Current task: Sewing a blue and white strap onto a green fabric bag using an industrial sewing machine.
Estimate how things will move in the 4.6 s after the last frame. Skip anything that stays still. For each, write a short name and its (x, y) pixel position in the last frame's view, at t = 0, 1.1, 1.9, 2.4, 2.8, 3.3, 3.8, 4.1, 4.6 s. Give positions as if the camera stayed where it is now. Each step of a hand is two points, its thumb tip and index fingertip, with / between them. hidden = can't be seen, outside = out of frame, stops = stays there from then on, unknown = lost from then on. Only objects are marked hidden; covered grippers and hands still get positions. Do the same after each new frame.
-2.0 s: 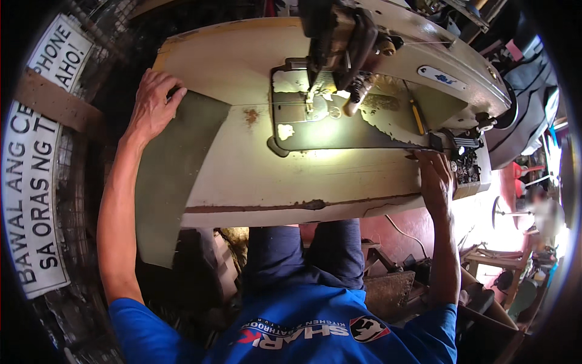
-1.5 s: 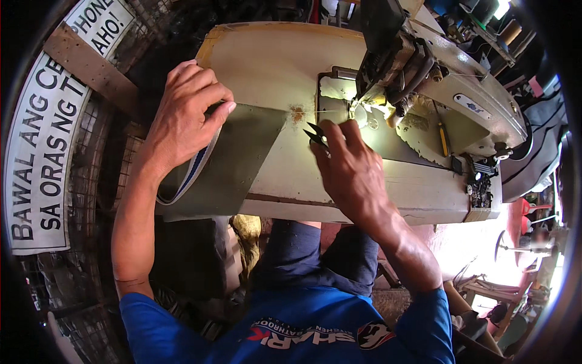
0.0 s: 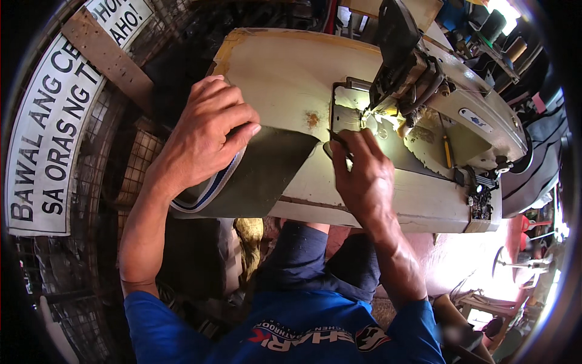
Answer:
green fabric panel with striped handle: (250, 177) (357, 205) (346, 206) (342, 207) (343, 209) (350, 206) (350, 200) (351, 206) (357, 208)
black thread snips: (336, 146) (372, 176) (318, 134) (317, 127) (320, 127) (313, 127) (397, 169) (384, 174) (373, 171)
left hand: (254, 129)/(251, 121) (327, 135)/(319, 128) (300, 127)/(299, 124) (302, 130)/(304, 124) (300, 131)/(301, 125) (300, 136)/(303, 132) (287, 221)/(292, 219) (331, 166)/(334, 161) (345, 151)/(346, 147)
right hand: (332, 145)/(341, 135) (375, 178)/(384, 158) (319, 142)/(327, 130) (320, 136)/(321, 119) (317, 135)/(329, 126) (313, 134)/(326, 124) (382, 160)/(395, 154) (383, 173)/(394, 165) (383, 173)/(383, 160)

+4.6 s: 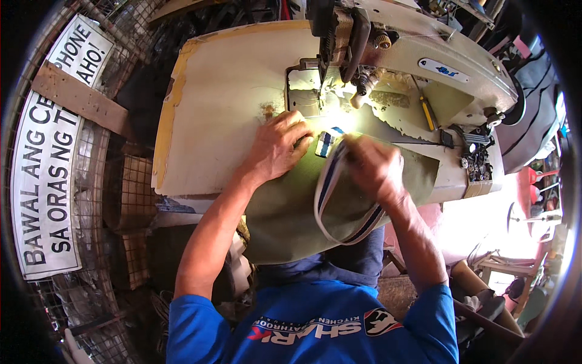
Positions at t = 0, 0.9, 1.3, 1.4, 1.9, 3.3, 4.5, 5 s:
green fabric panel with striped handle: (327, 193) (324, 196) (324, 192) (324, 191) (332, 189) (231, 206) (189, 344) (166, 343)
black thread snips: (352, 148) (330, 147) (329, 143) (329, 143) (446, 139) hidden hidden hidden
left hand: (308, 136)/(309, 131) (306, 141)/(309, 135) (307, 146)/(308, 140) (308, 146)/(308, 140) (280, 118)/(283, 123) (166, 235)/(169, 203) outside (193, 316)/(177, 312)
right hand: (354, 151)/(348, 137) (330, 159)/(337, 143) (327, 153)/(338, 144) (327, 153)/(336, 144) (442, 149)/(447, 143) (374, 139)/(377, 134) (216, 258)/(206, 245) (238, 244)/(232, 239)

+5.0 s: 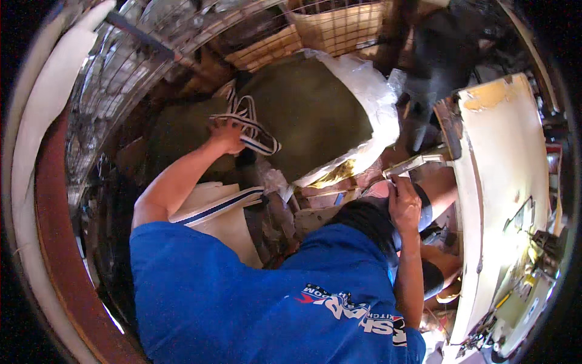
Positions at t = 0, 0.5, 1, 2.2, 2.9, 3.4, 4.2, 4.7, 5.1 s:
plain green fabric panel: (309, 114) (309, 114) (313, 109) (308, 119) (303, 126) (313, 122) (392, 221) (524, 258) (487, 223)
left hand: (241, 145)/(233, 123) (231, 139)/(221, 119) (346, 166)/(350, 152) (275, 86)/(265, 73) (288, 77)/(283, 65) (294, 75)/(290, 71) (377, 199)/(384, 195) unknown
right hand: (393, 185)/(395, 177) (403, 195)/(406, 187) (456, 233)/(461, 231) (456, 253)/(459, 256) (451, 253)/(454, 257) (449, 238)/(453, 242) (439, 268)/(448, 257) (458, 313)/(469, 302) (474, 276)/(473, 249)

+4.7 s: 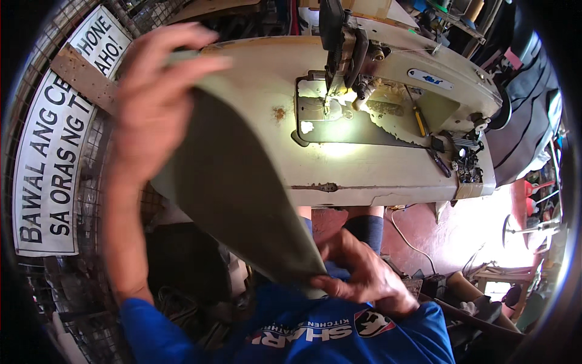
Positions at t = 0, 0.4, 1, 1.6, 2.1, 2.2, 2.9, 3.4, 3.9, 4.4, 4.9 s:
plain green fabric panel: (241, 187) (256, 193) (270, 173) (275, 173) (274, 161) (273, 162) (274, 165) (273, 157) (272, 148) (275, 151) (269, 152)
left hand: (173, 97)/(205, 67) (296, 143)/(298, 130) (315, 116)/(315, 112) (306, 153)/(301, 117) unknown
right hand: (310, 270)/(309, 249) (321, 208)/(301, 195) (359, 170)/(362, 147) (344, 163)/(347, 129) (341, 137)/(355, 132) (344, 135)/(357, 133) (346, 142)/(351, 125) (367, 123)/(366, 109) (382, 98)/(378, 89) (382, 98)/(377, 90) (400, 108)/(396, 98)

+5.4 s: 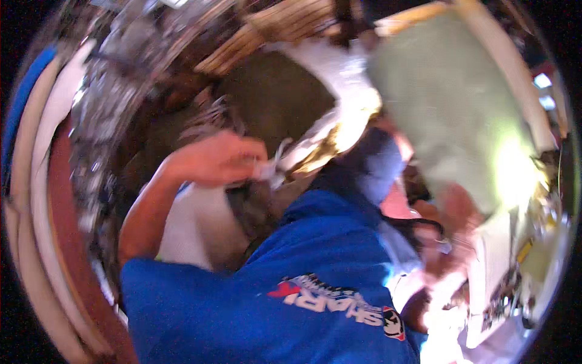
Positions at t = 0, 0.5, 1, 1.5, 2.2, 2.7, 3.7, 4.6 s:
plain green fabric panel: (450, 114) (450, 114) (450, 114) (450, 114) (450, 114) (450, 114) (464, 128) (471, 124)
blue and white strap: (268, 168) (554, 142) (527, 145) (531, 137) (521, 138) (518, 142) (532, 138) (547, 141)
right hand: (425, 230)/(452, 197) (489, 241)/(498, 232) (503, 188)/(502, 184) (489, 200)/(502, 186) (490, 195)/(500, 182) (492, 188)/(497, 185) (493, 200)/(504, 184) (498, 184)/(504, 177)

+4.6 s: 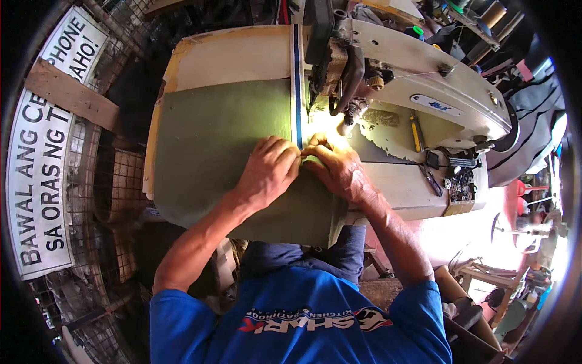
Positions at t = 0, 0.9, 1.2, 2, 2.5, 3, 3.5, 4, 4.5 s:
plain green fabric panel: (250, 159) (247, 158) (247, 158) (253, 143) (255, 135) (259, 131) (259, 131) (256, 134) (255, 135)
blue and white strap: (297, 77) (323, 219) (323, 212) (366, 197) (363, 186) (310, 136) (311, 137) (311, 135) (308, 132)
left hand: (296, 163)/(297, 155) (368, 325)/(377, 317) (327, 175)/(324, 157) (296, 157)/(302, 143) (295, 161)/(299, 146) (298, 159)/(303, 141) (298, 156)/(303, 140) (296, 153)/(302, 136) (292, 150)/(302, 130)
right hand: (311, 166)/(309, 155) (384, 321)/(394, 315) (353, 179)/(360, 179) (319, 139)/(321, 138) (335, 147)/(327, 131) (328, 151)/(320, 135) (326, 154)/(318, 138) (324, 152)/(315, 137) (322, 154)/(312, 135)

